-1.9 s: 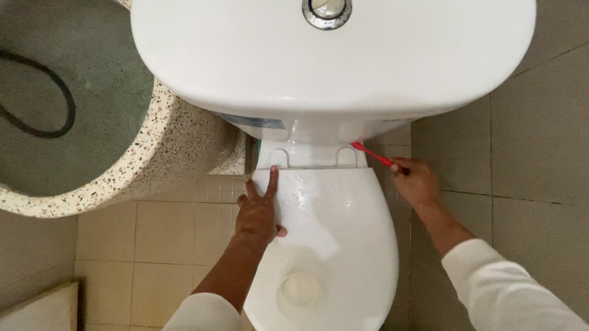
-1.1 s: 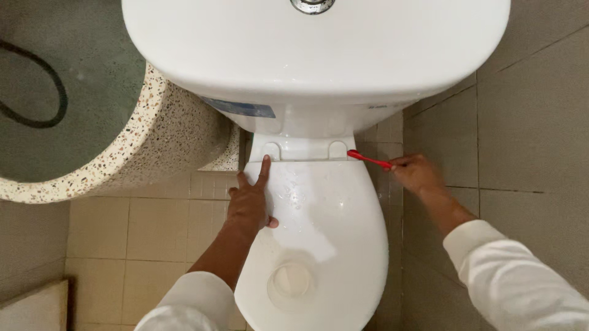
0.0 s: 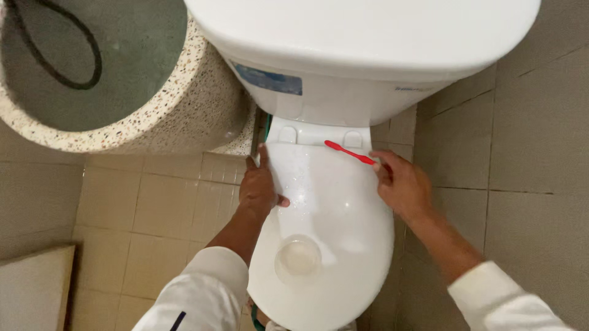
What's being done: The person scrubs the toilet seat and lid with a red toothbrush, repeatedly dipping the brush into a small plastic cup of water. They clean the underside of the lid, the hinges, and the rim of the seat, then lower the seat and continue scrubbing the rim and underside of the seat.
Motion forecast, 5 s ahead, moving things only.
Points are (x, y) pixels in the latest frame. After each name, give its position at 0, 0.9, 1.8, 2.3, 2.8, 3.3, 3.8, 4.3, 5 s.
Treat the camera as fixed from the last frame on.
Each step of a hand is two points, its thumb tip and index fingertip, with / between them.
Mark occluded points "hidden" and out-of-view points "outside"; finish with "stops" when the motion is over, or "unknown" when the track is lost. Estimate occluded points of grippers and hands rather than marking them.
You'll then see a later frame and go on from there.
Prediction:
red toothbrush: (352, 154) (313, 163) (347, 137) (345, 142) (318, 139) (357, 151) (349, 213) (324, 252) (283, 139)
small clear plastic cup: (299, 258) (299, 258) (299, 258) (299, 258) (299, 258) (299, 258) (299, 258) (308, 243) (309, 242)
left hand: (288, 205)/(257, 144) (276, 222)/(241, 178) (265, 221)/(238, 172) (271, 219)/(241, 170) (272, 223)/(240, 173) (278, 204)/(238, 177) (287, 262)/(287, 249) (289, 235)/(288, 226) (230, 230)/(231, 220)
right hand: (377, 169)/(376, 157) (337, 197)/(328, 167) (366, 158)/(357, 146) (362, 155)/(364, 160) (330, 145)/(326, 144) (386, 158)/(374, 153) (380, 233)/(367, 214) (358, 267)/(340, 248) (304, 138)/(290, 134)

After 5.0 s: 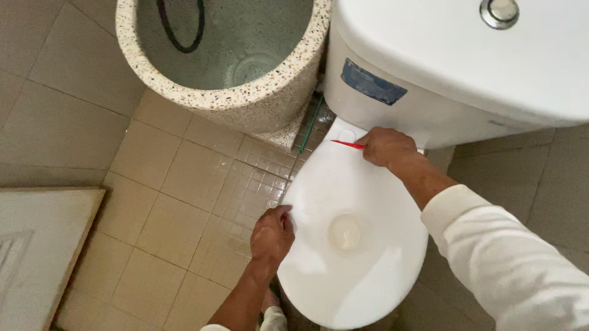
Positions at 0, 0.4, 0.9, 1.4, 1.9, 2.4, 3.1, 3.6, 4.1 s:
red toothbrush: (352, 144) (342, 140) (386, 150) (373, 170) (398, 164) (397, 169) (401, 182) (414, 223) (388, 260)
small clear plastic cup: (347, 234) (347, 234) (347, 234) (347, 234) (347, 234) (347, 234) (347, 234) (347, 234) (344, 259)
left hand: (287, 215)/(288, 207) (296, 216)/(291, 201) (303, 226)/(298, 204) (304, 229)/(298, 220) (324, 246)/(314, 232) (346, 267)/(336, 255) (351, 254)/(345, 239) (343, 262)/(336, 242) (326, 259)/(326, 244)
right hand: (374, 148)/(358, 142) (366, 140)/(355, 136) (403, 159)/(396, 152) (378, 197)/(377, 175) (408, 180)/(409, 185) (407, 182)/(411, 182) (413, 223)/(405, 191) (419, 270)/(426, 236) (406, 297)/(403, 258)

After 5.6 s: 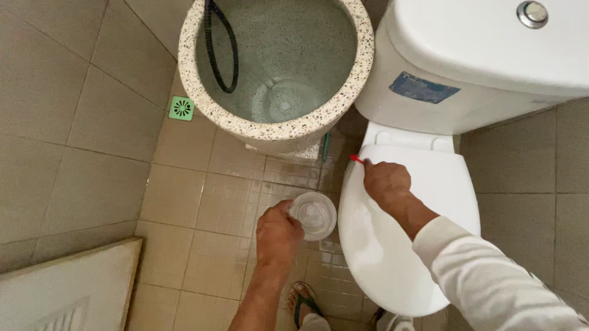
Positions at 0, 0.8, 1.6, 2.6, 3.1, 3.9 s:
red toothbrush: (360, 160) (409, 176) (475, 186) (486, 215) (480, 231) (440, 200)
small clear plastic cup: (313, 216) (327, 230) (433, 250) (450, 218) (448, 225) (438, 220)
left hand: (291, 220)/(292, 202) (307, 234)/(310, 217) (407, 254)/(393, 235) (425, 223)/(413, 206) (425, 228)/(412, 211) (411, 224)/(400, 214)
right hand: (377, 188)/(368, 171) (420, 217)/(423, 184) (456, 210)/(475, 190) (506, 248)/(498, 222) (497, 261)/(483, 250) (444, 197)/(437, 188)

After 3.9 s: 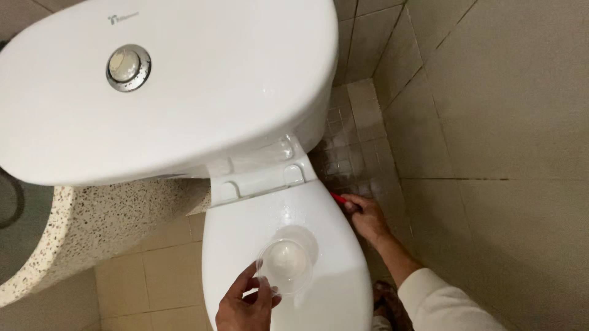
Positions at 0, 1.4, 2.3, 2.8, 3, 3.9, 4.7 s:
red toothbrush: (341, 200) (326, 163) (396, 227) (408, 205) (400, 213) (403, 218) (432, 94)
small clear plastic cup: (285, 265) (298, 224) (275, 295) outside outside outside outside
white toilet lid: (287, 268) (287, 268) (287, 268) (287, 268) (287, 268) (287, 268) (284, 126)
left hand: (265, 275)/(260, 262) (279, 236)/(272, 224) (254, 315)/(247, 290) outside/(181, 328) outside outside outside
right hand: (343, 195)/(334, 186) (352, 173)/(342, 166) (402, 245)/(401, 245) (416, 223)/(413, 244) (411, 227)/(409, 247) (412, 228)/(413, 253) (437, 99)/(417, 111)

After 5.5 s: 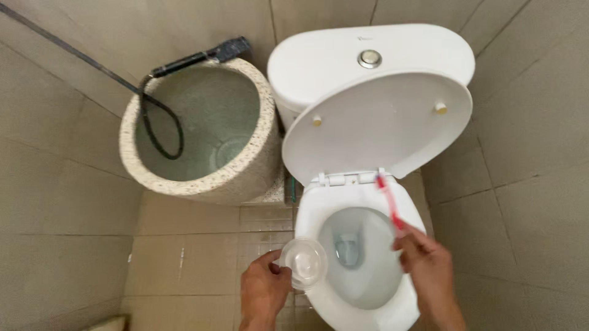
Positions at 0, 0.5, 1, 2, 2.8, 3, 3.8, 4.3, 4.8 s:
red toothbrush: (391, 204) (323, 196) (340, 168) (331, 147) (371, 108) (392, 103) (370, 104) (372, 121) (400, 131)
small clear plastic cup: (304, 263) (316, 200) (303, 196) (306, 195) (312, 196) (312, 196) (315, 195) stops
left hand: (287, 270)/(283, 251) (305, 198)/(302, 190) (292, 189)/(293, 187) (294, 188)/(295, 186) (299, 188)/(302, 186) (298, 189)/(301, 187) (303, 187)/(306, 186) stops
right hand: (400, 234)/(393, 220) (337, 202)/(332, 197) (360, 175)/(349, 167) (358, 153)/(348, 143) (373, 128)/(374, 115) (380, 125)/(380, 117) (363, 121)/(364, 114) (377, 139)/(378, 132) (392, 152)/(393, 147)

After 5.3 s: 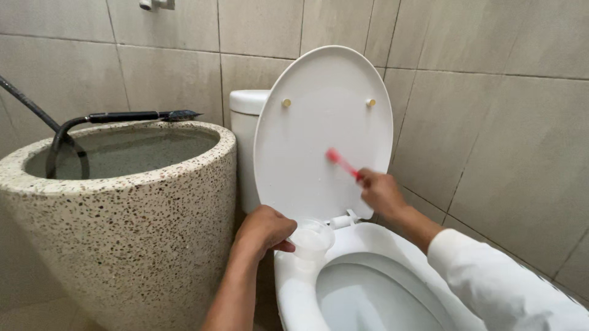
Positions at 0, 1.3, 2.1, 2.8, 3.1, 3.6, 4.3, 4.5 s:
red toothbrush: (345, 165) (385, 198) (323, 219) (334, 220) (332, 227) (336, 226) (345, 204) (341, 213)
small clear plastic cup: (311, 239) (311, 239) (304, 242) (300, 243) (290, 247) (292, 245) (287, 248) (287, 244)
left hand: (288, 229)/(291, 233) (289, 230)/(291, 235) (284, 229)/(283, 237) (279, 233)/(280, 236) (269, 233)/(270, 237) stops
right hand: (369, 182)/(362, 174) (401, 214)/(400, 212) (350, 215)/(342, 212) (357, 221)/(356, 223) (362, 230)/(357, 227) (354, 236)/(348, 236) (369, 207)/(359, 204) (371, 211)/(355, 208)

